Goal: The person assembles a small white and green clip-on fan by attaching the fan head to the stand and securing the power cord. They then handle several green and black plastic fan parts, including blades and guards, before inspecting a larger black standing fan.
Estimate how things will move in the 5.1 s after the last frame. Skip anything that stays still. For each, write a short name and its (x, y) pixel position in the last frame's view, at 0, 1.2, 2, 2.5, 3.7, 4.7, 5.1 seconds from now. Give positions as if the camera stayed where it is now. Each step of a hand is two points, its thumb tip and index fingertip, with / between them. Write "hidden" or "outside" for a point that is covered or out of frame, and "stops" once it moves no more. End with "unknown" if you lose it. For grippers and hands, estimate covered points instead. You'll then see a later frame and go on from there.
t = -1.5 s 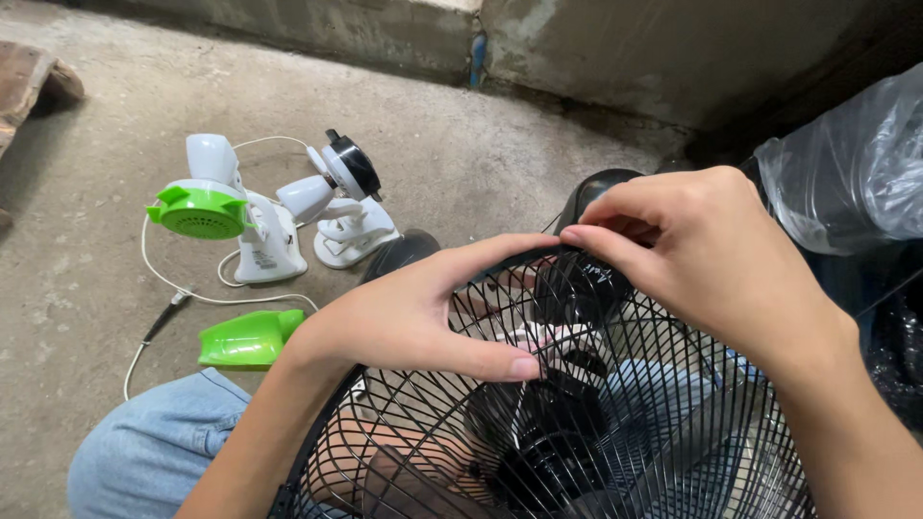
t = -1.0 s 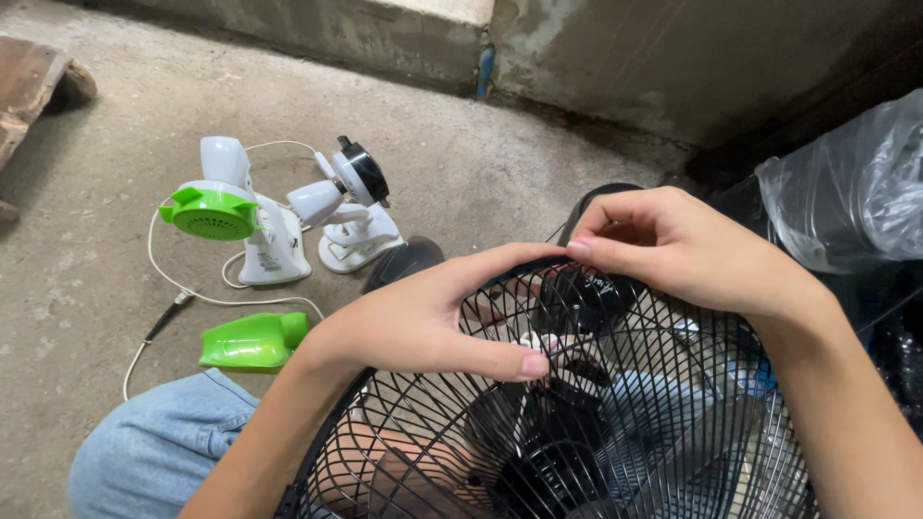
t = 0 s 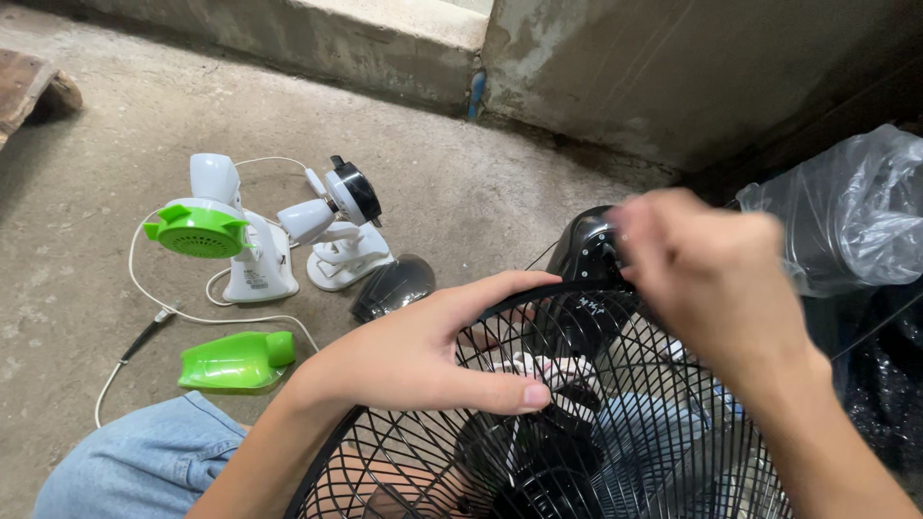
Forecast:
black standing fan with wire guard: (548, 430) (576, 442) (593, 447) (574, 444) (575, 399) (627, 416) (634, 412)
left hand: (535, 394)/(569, 297) (534, 341)/(565, 292) (509, 341)/(519, 301) (499, 338)/(505, 302) (505, 188)/(452, 218) (755, 357)/(688, 315) (737, 360)/(661, 307)
right hand: (623, 222)/(629, 217) (692, 191)/(654, 193) (824, 414)/(784, 398) (807, 418)/(784, 408) (776, 403)/(753, 407) (761, 418)/(750, 422) (758, 406)/(747, 412)

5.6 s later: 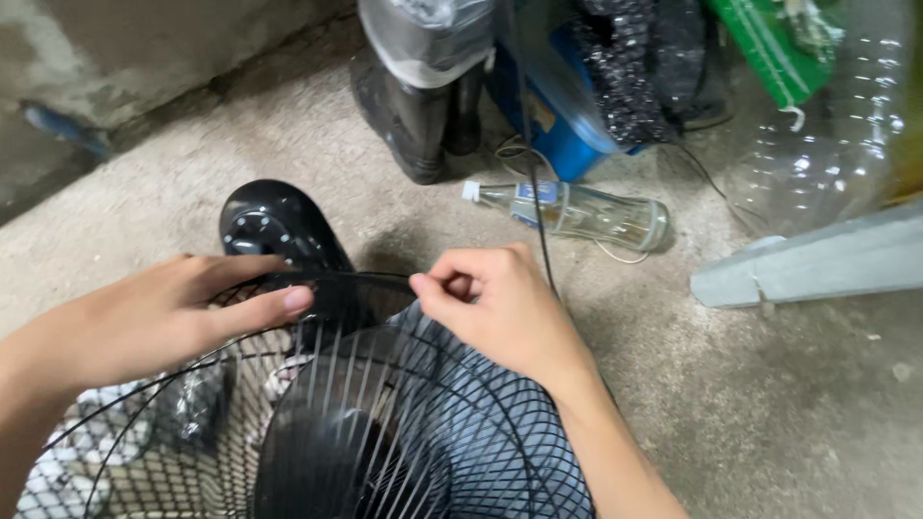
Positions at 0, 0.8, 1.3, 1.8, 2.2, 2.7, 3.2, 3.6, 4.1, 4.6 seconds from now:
black standing fan with wire guard: (317, 425) (346, 369) (353, 367) (356, 370) (326, 374) (339, 403) (248, 510) outside outside outside
left hand: (303, 299)/(260, 278) (262, 282)/(257, 282) (258, 276)/(258, 275) (259, 275)/(255, 276) (258, 277)/(258, 277) (250, 270)/(267, 278) outside outside outside outside
right hand: (417, 286)/(429, 297) (433, 279)/(443, 295) (451, 282)/(448, 264) (495, 247)/(473, 238) (518, 244)/(532, 210) (400, 328)/(392, 291) (382, 326)/(368, 301) (338, 308)/(326, 295) (425, 312)/(398, 306) (474, 291)/(456, 279)

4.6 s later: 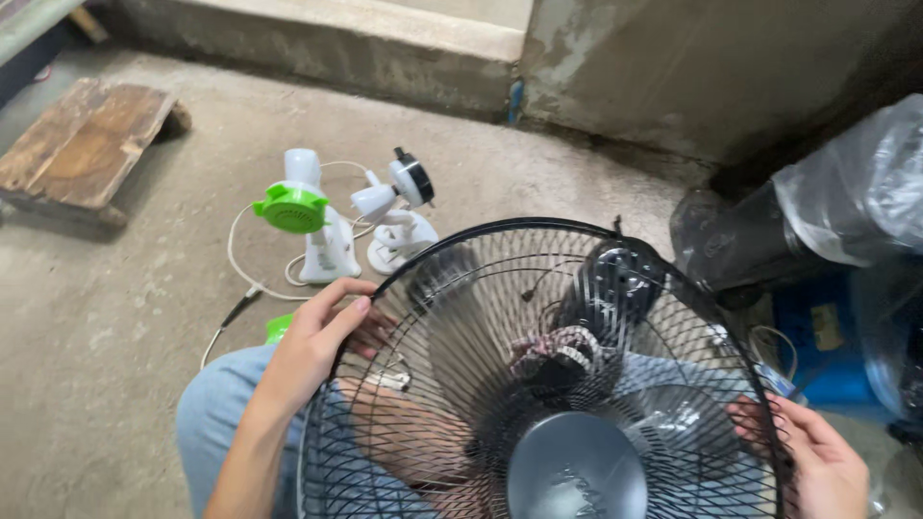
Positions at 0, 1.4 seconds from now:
left hand: (364, 303)/(380, 297) (342, 311)/(354, 319)
right hand: (788, 420)/(768, 399) (750, 358)/(760, 348)

